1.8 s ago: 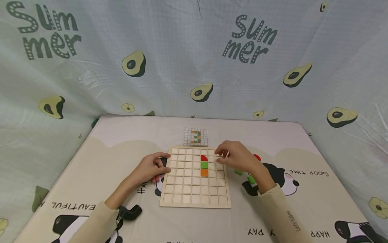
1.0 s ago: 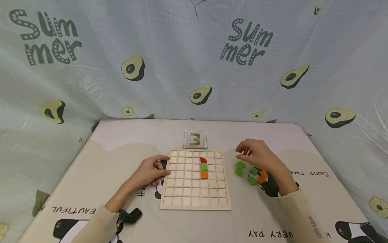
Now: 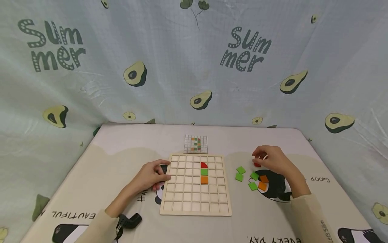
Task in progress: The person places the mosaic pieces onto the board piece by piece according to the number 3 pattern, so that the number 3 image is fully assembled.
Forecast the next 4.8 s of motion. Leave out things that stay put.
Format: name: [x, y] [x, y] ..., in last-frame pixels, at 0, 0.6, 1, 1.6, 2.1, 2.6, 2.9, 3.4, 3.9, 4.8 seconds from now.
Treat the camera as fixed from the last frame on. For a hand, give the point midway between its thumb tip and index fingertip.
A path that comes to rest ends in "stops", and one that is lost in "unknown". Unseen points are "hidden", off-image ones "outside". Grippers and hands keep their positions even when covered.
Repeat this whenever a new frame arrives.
green square tile: [255, 175] [255, 175] [255, 175] [255, 175] [253, 175] [254, 174] [254, 174] [254, 173] [259, 167] [255, 162]
right hand: [250, 159] [251, 162] [251, 165] [251, 173] [250, 176] [250, 176] [250, 176] [251, 174] [256, 169] [251, 163]

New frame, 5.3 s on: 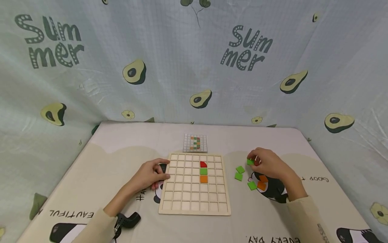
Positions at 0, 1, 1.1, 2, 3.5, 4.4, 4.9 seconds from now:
green square tile: [250, 162] [241, 163] [239, 164] [215, 175] [204, 186] stops
right hand: [247, 164] [237, 165] [236, 166] [212, 177] [201, 188] [201, 187] [202, 190]

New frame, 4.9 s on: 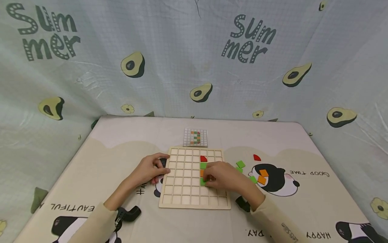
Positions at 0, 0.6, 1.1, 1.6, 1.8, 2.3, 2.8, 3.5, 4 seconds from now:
right hand: [202, 185] [202, 182] [221, 164] [242, 153] [248, 151] [253, 155] [251, 158] stops

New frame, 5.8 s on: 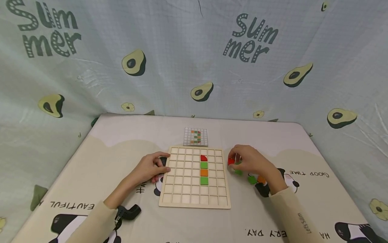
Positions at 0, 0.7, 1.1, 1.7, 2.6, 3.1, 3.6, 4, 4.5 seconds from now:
red quarter-circle tile: [231, 161] [216, 169] [208, 176] [204, 185] [204, 189] stops
right hand: [228, 164] [212, 172] [205, 177] [200, 187] [200, 190] [200, 192] [199, 190] [199, 191] [204, 181]

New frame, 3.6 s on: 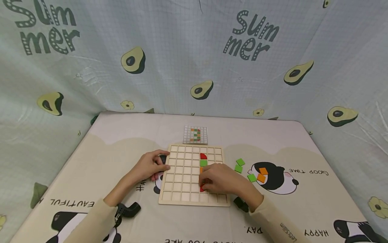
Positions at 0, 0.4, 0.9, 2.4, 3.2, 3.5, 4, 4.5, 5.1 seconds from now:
green square tile: [240, 162] [240, 162] [240, 162] [240, 162] [240, 162] [240, 162] [241, 162] [239, 157] [229, 156]
right hand: [199, 188] [199, 189] [203, 180] [233, 156] [243, 158] [238, 162] [238, 163] [236, 159] [226, 158]

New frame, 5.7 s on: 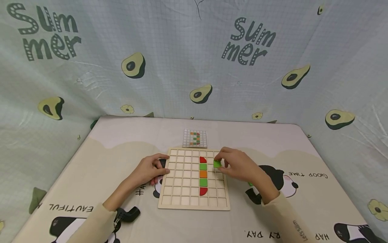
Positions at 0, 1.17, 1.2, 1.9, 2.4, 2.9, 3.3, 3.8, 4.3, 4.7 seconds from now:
green square tile: [217, 164] [196, 185] [196, 185] [195, 190] stops
right hand: [214, 166] [193, 187] [193, 187] [192, 191] [192, 192] [191, 193] [191, 192] [191, 192] [194, 186] [204, 176]

